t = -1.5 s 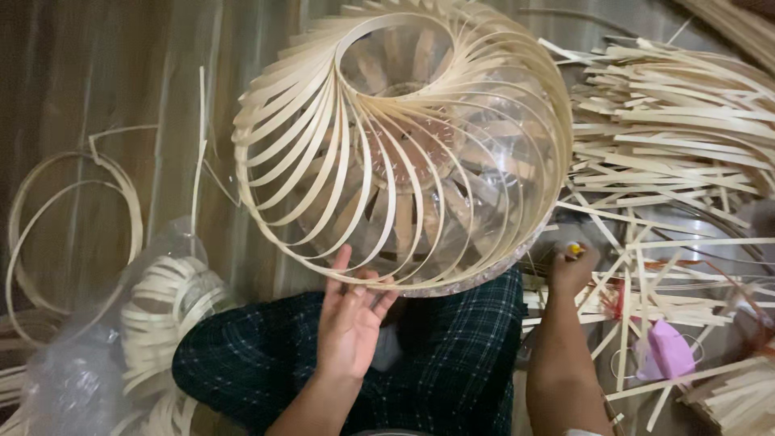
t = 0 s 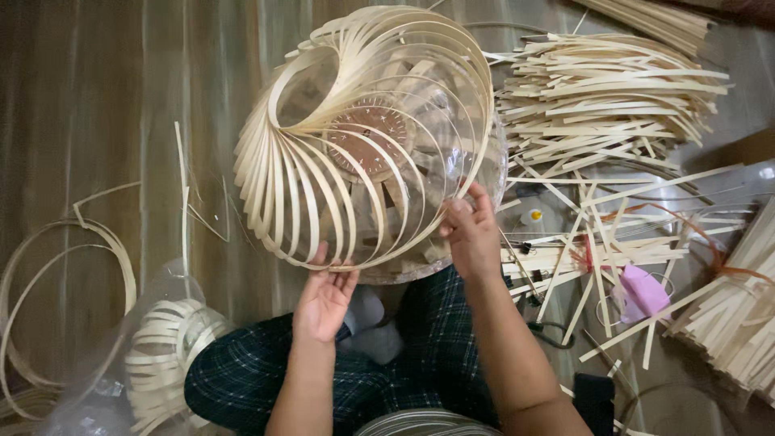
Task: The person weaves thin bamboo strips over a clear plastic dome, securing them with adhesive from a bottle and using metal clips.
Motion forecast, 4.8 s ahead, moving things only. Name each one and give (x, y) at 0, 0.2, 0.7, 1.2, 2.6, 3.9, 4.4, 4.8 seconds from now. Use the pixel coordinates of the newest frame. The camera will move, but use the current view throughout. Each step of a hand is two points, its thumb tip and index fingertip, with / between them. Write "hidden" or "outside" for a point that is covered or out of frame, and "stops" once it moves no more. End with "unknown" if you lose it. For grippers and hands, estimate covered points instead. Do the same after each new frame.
spiral bamboo strip lampshade: (366, 137) (366, 140) (364, 150) (360, 155) (366, 144) (322, 142) (309, 150) (306, 150)
left hand: (324, 270)/(325, 245) (322, 269)/(322, 245) (331, 265)/(330, 244) (338, 264)/(337, 245) (336, 264)/(336, 245) (307, 256)/(313, 239) (323, 236)/(331, 232) (333, 234)/(334, 231)
right hand: (455, 203)/(462, 184) (446, 203)/(457, 184) (439, 211)/(462, 185) (435, 217)/(460, 192) (461, 197)/(462, 185) (441, 182)/(436, 174) (443, 176)/(431, 170) (443, 174)/(430, 170)

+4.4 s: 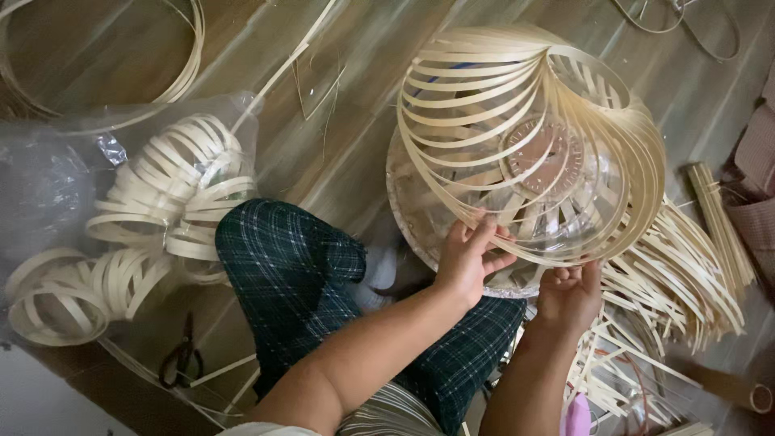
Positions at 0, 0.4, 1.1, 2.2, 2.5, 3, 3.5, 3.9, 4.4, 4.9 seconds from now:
spiral bamboo strip lampshade: (530, 145) (527, 142) (541, 145) (575, 119) (578, 121) (585, 127) (575, 143) (576, 160) (567, 165) (579, 174)
left hand: (490, 219)/(487, 220) (497, 225)/(490, 221) (500, 226)/(512, 210) (552, 232)/(568, 230) (550, 231)/(566, 229) (548, 230)/(567, 231) (516, 230)/(531, 212) (466, 210)/(478, 195) (478, 239)/(494, 220) (477, 242)/(492, 223)
right hand: (600, 261)/(589, 246) (600, 259)/(590, 245) (621, 266)/(599, 255) (564, 232)/(560, 219) (563, 235)/(556, 220) (577, 235)/(569, 222) (665, 296)/(677, 291) (656, 280)/(648, 259) (626, 296)/(618, 273) (641, 306)/(631, 288)

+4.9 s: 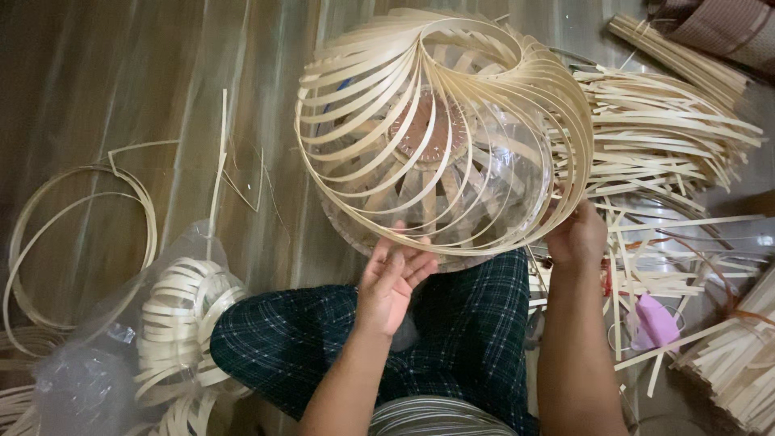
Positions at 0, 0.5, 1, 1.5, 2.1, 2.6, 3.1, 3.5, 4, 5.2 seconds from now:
spiral bamboo strip lampshade: (444, 133) (464, 140) (480, 139) (468, 133) (447, 142) (437, 142) (444, 145) (462, 131) (458, 127) (454, 143)
left hand: (394, 253)/(401, 225) (372, 237)/(379, 217) (430, 234)/(452, 217) (383, 235)/(386, 207) (368, 258)/(385, 241) (362, 250)/(378, 245) (392, 253)/(409, 233) (438, 243)/(459, 224) (441, 240)/(449, 211) (318, 218)/(333, 212)
right hand: (579, 196)/(561, 186) (614, 181)/(594, 175) (623, 227)/(604, 218) (595, 227)/(585, 216) (539, 234)/(524, 231) (546, 219)/(533, 215) (573, 224)/(553, 215) (581, 248)/(563, 234) (575, 244)/(558, 232) (527, 240)/(520, 231)

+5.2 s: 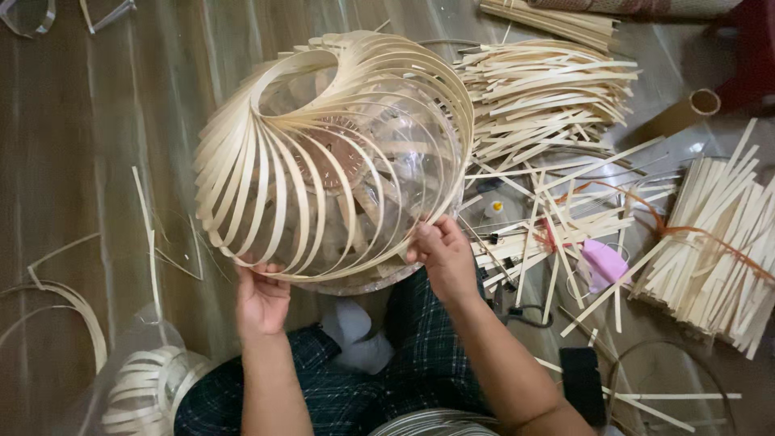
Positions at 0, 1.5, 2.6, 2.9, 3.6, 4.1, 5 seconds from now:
spiral bamboo strip lampshade: (334, 155) (332, 160) (292, 158) (295, 170) (285, 165) stops
knife with long dark handle: hidden (504, 319) (469, 244) (524, 280) (475, 275) (446, 251) (422, 251)
left hand: (237, 268)/(251, 256) (278, 300)/(279, 292) (264, 260)/(276, 241) (277, 266)/(295, 253) (306, 260)/(315, 246) (315, 258)/(318, 242) (314, 256)/(320, 247)
right hand: (424, 224)/(419, 216) (495, 318)/(499, 319) (465, 263)/(452, 244) (514, 280)/(505, 271) (431, 280)/(404, 254) (413, 264)/(382, 240) (375, 260)/(358, 239)

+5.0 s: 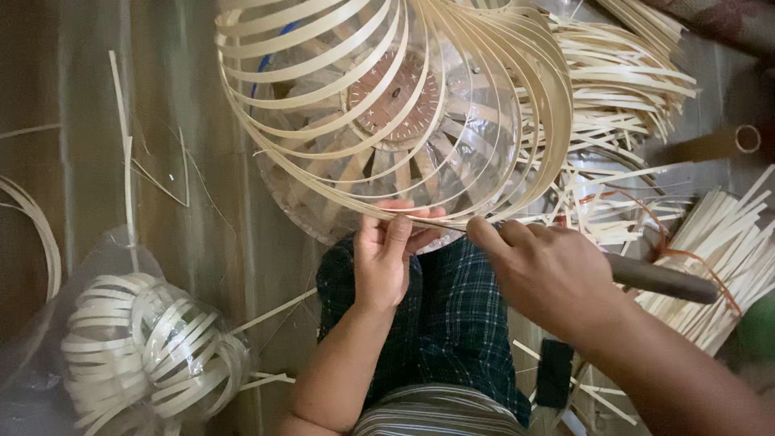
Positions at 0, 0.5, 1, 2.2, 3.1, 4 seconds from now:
spiral bamboo strip lampshade: (394, 94) (404, 96) (404, 97) (414, 99) (412, 106) (388, 103)
knife with long dark handle: (569, 257) (596, 253) (579, 244) (572, 247) (567, 252) (590, 203)
left hand: (402, 215)/(408, 205) (391, 217)/(396, 204) (398, 216)/(402, 204) (393, 216)/(399, 206) (404, 218)/(409, 207) (374, 216)/(377, 207)
right hand: (494, 247)/(474, 214) (521, 251)/(509, 224) (519, 251)/(492, 222) (517, 235)/(527, 228) (480, 235)/(485, 222) (528, 226)/(539, 195)

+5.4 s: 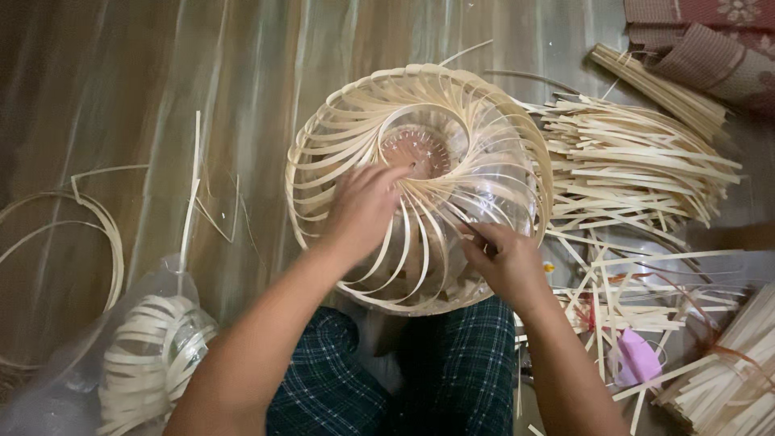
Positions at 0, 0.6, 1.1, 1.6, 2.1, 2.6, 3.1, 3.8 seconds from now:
spiral bamboo strip lampshade: (419, 188) (465, 142) (374, 114) (251, 154) (249, 182) (254, 186) (255, 196) (236, 209)
knife with long dark handle: (484, 242) (711, 273) (503, 298) (419, 318) (424, 296) (415, 274) (417, 277) (422, 234)
left hand: (395, 193)/(403, 170) (403, 122)/(405, 128) (335, 162)/(326, 123) (376, 281)/(355, 254) (397, 284)/(370, 266) (387, 270)/(362, 254) (379, 267)/(350, 249) (389, 262)/(366, 243)
right hand: (465, 246)/(466, 226) (686, 255)/(670, 233) (500, 332)/(513, 271) (410, 338)/(418, 280) (422, 315)/(430, 274) (430, 286)/(429, 262) (426, 278)/(433, 244) (379, 235)/(393, 222)

